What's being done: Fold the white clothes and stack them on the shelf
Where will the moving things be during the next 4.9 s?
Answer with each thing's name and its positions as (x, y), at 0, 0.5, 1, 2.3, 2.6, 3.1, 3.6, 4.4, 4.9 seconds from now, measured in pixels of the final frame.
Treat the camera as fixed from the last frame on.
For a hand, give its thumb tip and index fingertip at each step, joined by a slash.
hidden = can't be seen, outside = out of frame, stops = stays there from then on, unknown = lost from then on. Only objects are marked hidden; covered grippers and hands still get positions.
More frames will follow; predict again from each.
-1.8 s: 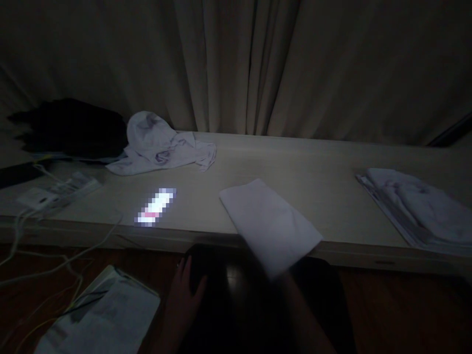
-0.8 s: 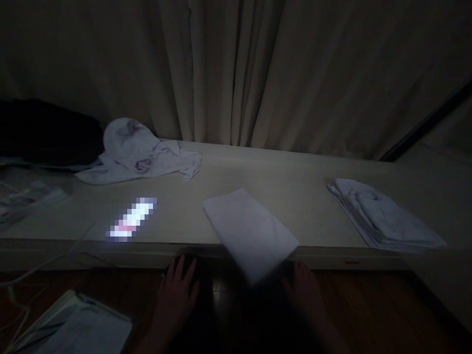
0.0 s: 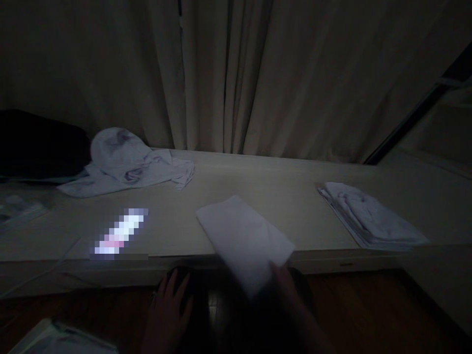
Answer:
white shirt: (247, 241) (249, 241) (246, 225) (252, 222) stops
left hand: (186, 295)/(188, 276) (186, 297)/(189, 278) (187, 294)/(190, 274) (190, 288)/(192, 271) (190, 288)/(192, 271) (189, 290)/(191, 272) (191, 290)/(192, 272) (196, 289)/(198, 270) (207, 281)/(205, 263)

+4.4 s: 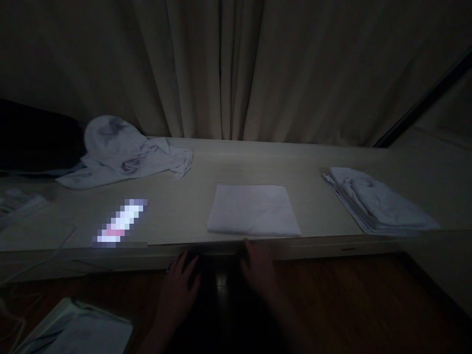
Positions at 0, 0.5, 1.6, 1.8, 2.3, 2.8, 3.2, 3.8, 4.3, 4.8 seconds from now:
white shirt: (253, 210) (253, 210) (253, 210) (253, 210) (253, 210) (253, 210) (251, 212) (256, 219) (256, 222) (253, 236)
left hand: (197, 275)/(199, 257) (207, 267)/(205, 251) (196, 253)/(195, 243) (199, 251)/(198, 242) (214, 248)/(217, 241) (211, 240)/(213, 239) (215, 226)/(214, 226) (228, 256)/(233, 249) (234, 251)/(233, 243) (242, 226)/(244, 221)
right hand: (244, 260)/(245, 241) (244, 258)/(246, 238) (241, 258)/(244, 239) (240, 260)/(241, 241) (243, 265)/(242, 251) (264, 261)/(261, 249) (296, 231)/(297, 223) (243, 239)/(241, 241) (256, 257)/(253, 255) (293, 257)/(286, 244)

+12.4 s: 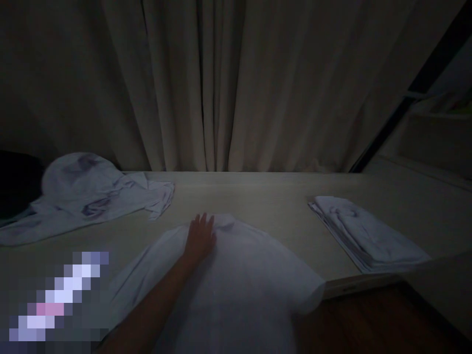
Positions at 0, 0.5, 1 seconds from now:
left hand: (213, 235)/(213, 220) (221, 242)/(225, 224) (235, 249)/(227, 235)

